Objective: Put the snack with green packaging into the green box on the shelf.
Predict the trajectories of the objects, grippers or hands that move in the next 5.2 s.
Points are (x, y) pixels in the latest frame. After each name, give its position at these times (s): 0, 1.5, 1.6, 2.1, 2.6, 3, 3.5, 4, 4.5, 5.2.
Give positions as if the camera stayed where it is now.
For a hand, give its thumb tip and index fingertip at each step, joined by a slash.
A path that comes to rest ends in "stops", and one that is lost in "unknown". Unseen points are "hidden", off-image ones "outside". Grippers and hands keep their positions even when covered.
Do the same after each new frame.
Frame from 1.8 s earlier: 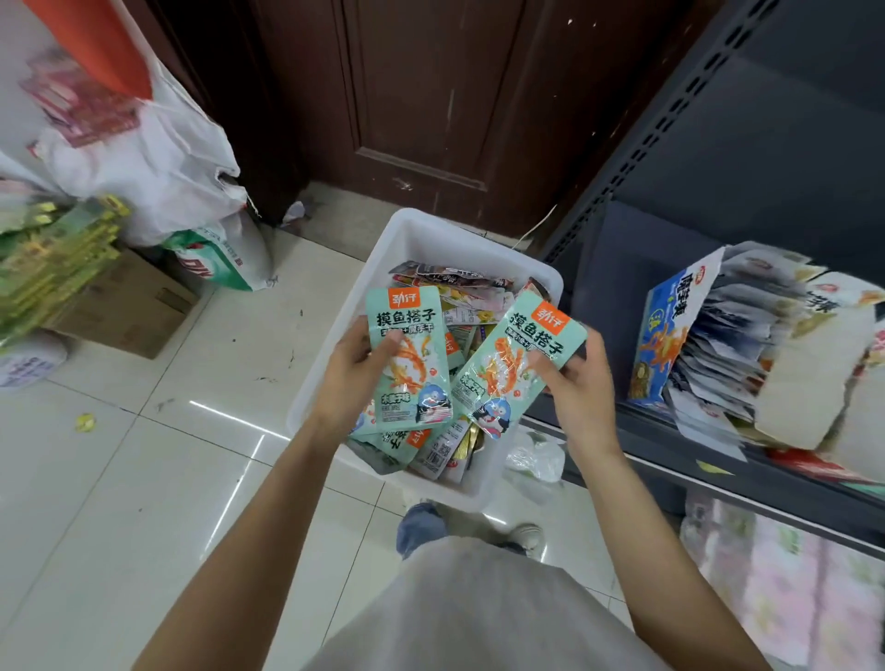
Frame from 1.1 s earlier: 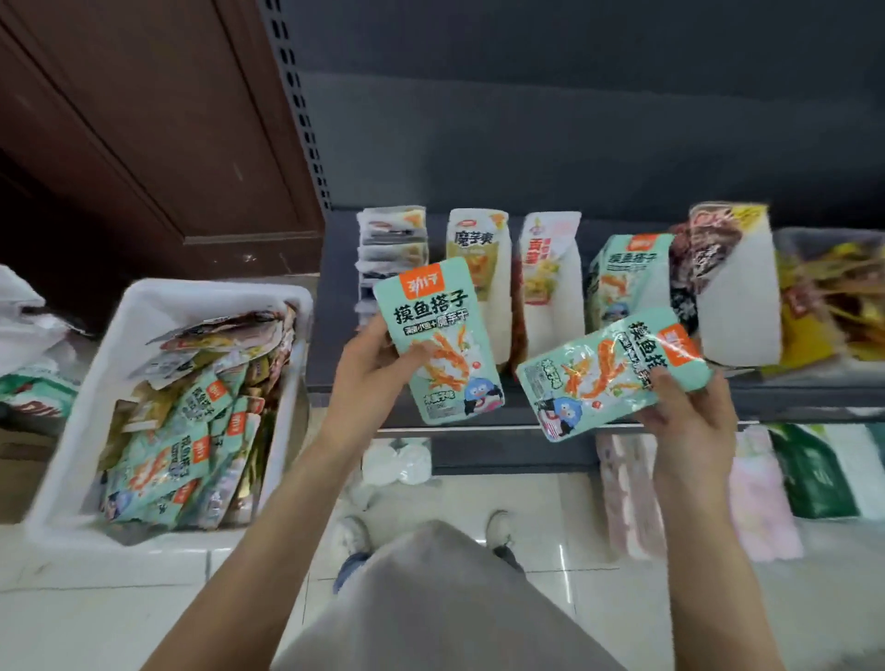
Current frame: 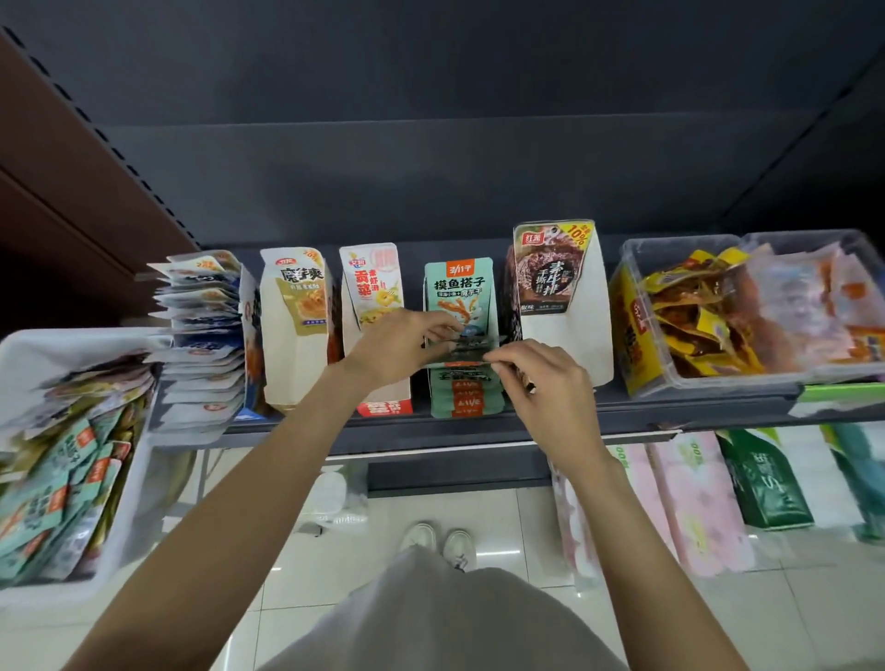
green snack packet: hidden (22, 518) (30, 515) outside outside outside (97, 389) (440, 337) (455, 267) (454, 300)
green snack packet: hidden (42, 462) (42, 462) (45, 467) outside outside (259, 436) (558, 343) (597, 292) (507, 285)
left hand: (451, 345)/(462, 328) (28, 526)/(14, 498) (45, 533)/(28, 496) outside/(5, 491) outside outside (116, 398)/(130, 373) (445, 298)/(465, 307) (456, 258)/(456, 247) (435, 282)/(441, 273)
right hand: (498, 365)/(490, 359) (73, 486)/(76, 472) (70, 479)/(77, 459) (95, 450)/(60, 446) (40, 433)/(54, 436) (40, 461)/(18, 448) (328, 436)/(327, 433) (592, 342)/(610, 331) (627, 297)/(646, 290) (533, 282)/(537, 267)

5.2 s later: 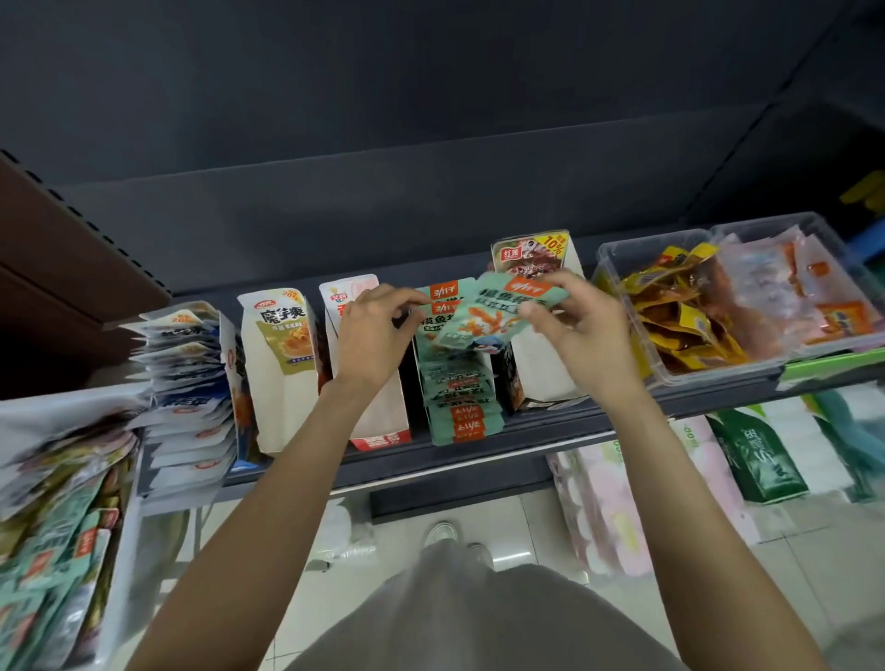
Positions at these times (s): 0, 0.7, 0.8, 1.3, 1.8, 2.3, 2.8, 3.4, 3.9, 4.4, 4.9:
green snack packet: hidden hidden hidden outside (20, 627) outside outside (73, 464) (363, 343) (453, 302) hidden
green snack packet: hidden hidden hidden (11, 555) (25, 549) outside outside (259, 479) (451, 317) (452, 352) hidden
left hand: (420, 308)/(425, 298) (269, 414)/(293, 410) (224, 478)/(246, 482) outside (49, 656)/(22, 597) outside outside (59, 438)/(137, 418) (363, 311)/(374, 294) (450, 285)/(452, 272) (402, 314)/(402, 298)
right hand: (519, 301)/(521, 287) (450, 373)/(438, 359) (378, 426)/(367, 424) (91, 578)/(82, 584) (93, 509)/(24, 523) outside (28, 523)/(26, 490) (321, 468)/(321, 457) (473, 313)/(478, 295) (481, 353)/(479, 348) (499, 322)/(491, 314)

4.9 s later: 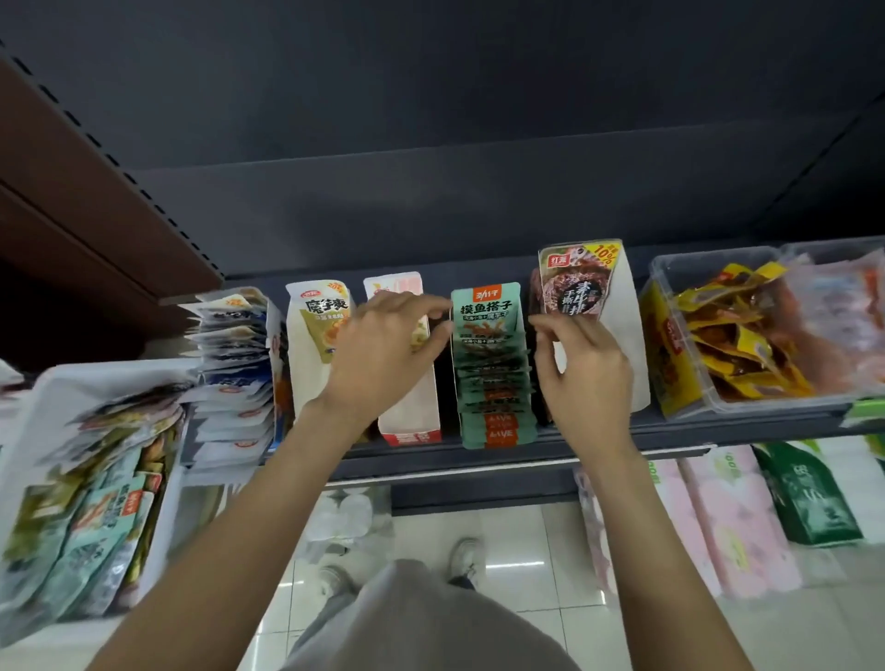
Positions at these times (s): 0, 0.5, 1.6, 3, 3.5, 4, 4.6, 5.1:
green snack packet: hidden hidden (75, 533) (41, 460) (362, 404) (487, 295) (492, 354) hidden
green snack packet: hidden hidden (77, 530) (82, 461) (477, 438) (614, 366) (516, 290) (490, 335)
left hand: (445, 315)/(446, 299) (81, 488)/(97, 480) (94, 562)/(79, 526) (82, 491)/(25, 441) (360, 398)/(349, 358) (472, 288)/(465, 264) (479, 366)/(480, 351) (471, 367)/(469, 356)
right hand: (543, 332)/(535, 322) (149, 479)/(141, 479) (99, 542)/(106, 536) (36, 474)/(117, 421) (484, 415)/(482, 407) (646, 370)/(668, 349) (554, 267)/(554, 261) (512, 332)/(504, 323)

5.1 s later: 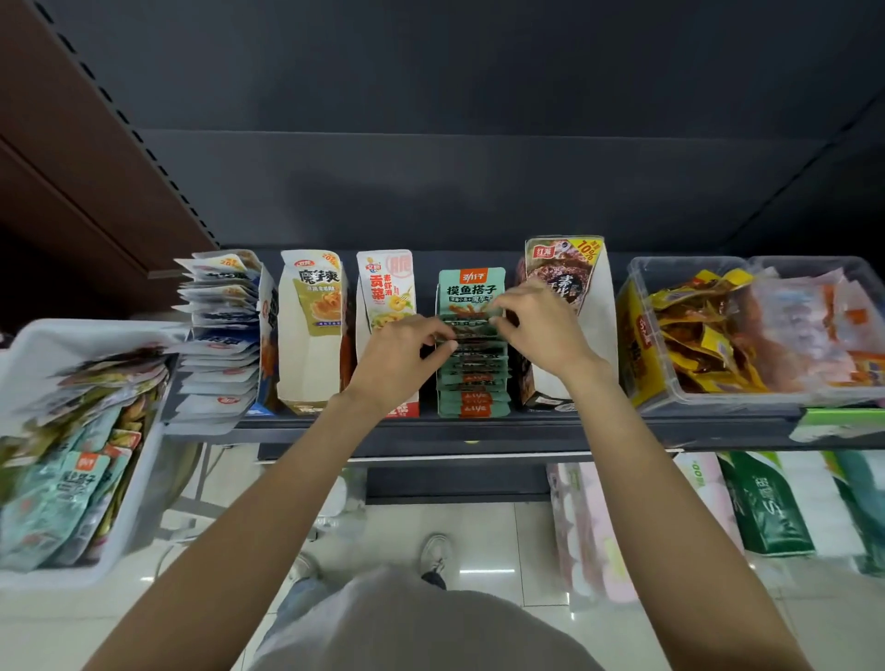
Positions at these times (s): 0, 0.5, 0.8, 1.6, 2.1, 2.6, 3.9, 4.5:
green snack packet: hidden hidden hidden (10, 490) outside outside (479, 314) hidden
green snack packet: (58, 504) (58, 504) (58, 504) (75, 491) (12, 496) outside (665, 304) (485, 276)
left hand: (453, 342)/(452, 333) (331, 325)/(341, 324) (75, 423)/(90, 418) (47, 492)/(64, 478) outside outside (467, 313)/(465, 306) (465, 327)/(467, 316)
right hand: (494, 314)/(487, 306) (455, 299)/(441, 280) (162, 397)/(154, 393) (108, 467)/(90, 451) (12, 472)/(39, 466) outside (689, 326)/(725, 319) (498, 255)/(488, 244)

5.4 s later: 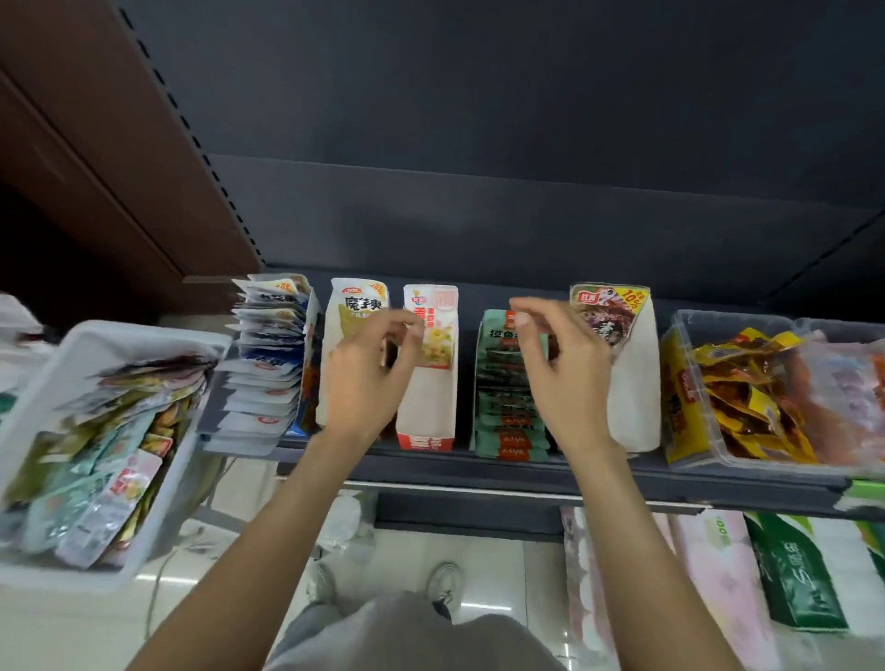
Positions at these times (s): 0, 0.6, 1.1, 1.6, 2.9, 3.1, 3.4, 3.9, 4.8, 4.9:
green snack packet: hidden (31, 497) (86, 498) (97, 487) outside (22, 413) (197, 454) (443, 373) (524, 352) (523, 351)
green snack packet: hidden (82, 442) (89, 450) (108, 443) (79, 419) (125, 425) (315, 487) (637, 469) (595, 300) (578, 294)
left hand: (414, 324)/(420, 319) (36, 496)/(33, 472) (88, 510)/(81, 474) (86, 501)/(82, 463) outside/(23, 396) (8, 386)/(71, 377) (187, 420)/(232, 420) (428, 371)/(434, 355) (497, 364)/(505, 356) (499, 364)/(507, 336)
right hand: (526, 313)/(515, 301) (104, 472)/(90, 468) (96, 462)/(105, 437) (145, 441)/(133, 428) (110, 405)/(104, 386) (163, 400)/(152, 392) (345, 454)/(338, 453) (656, 470)/(672, 459) (626, 301)/(625, 292) (610, 291)/(607, 287)

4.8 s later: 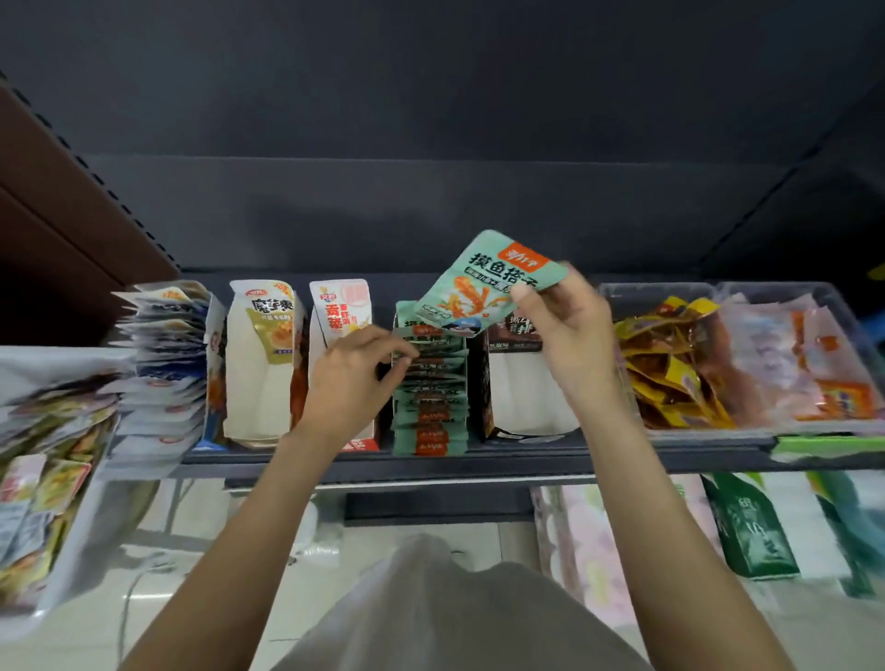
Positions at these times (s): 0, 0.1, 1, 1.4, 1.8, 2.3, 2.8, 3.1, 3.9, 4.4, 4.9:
green snack packet: (484, 285) (467, 279) (430, 326) hidden hidden hidden hidden hidden hidden hidden hidden
green snack packet: outside outside outside outside outside outside (8, 511) (15, 494) outside (190, 382) (481, 305)
left hand: (404, 358)/(412, 350) (407, 358)/(412, 328) (395, 364)/(395, 337) (52, 519)/(85, 498) outside outside outside outside outside (170, 418)/(142, 381) (428, 359)/(426, 315)
right hand: (518, 283)/(515, 274) (500, 273)/(498, 269) (470, 316)/(463, 303) (252, 427)/(235, 423) outside outside (27, 544)/(34, 508) (25, 531)/(22, 490) outside (212, 426)/(206, 428) (540, 309)/(533, 287)

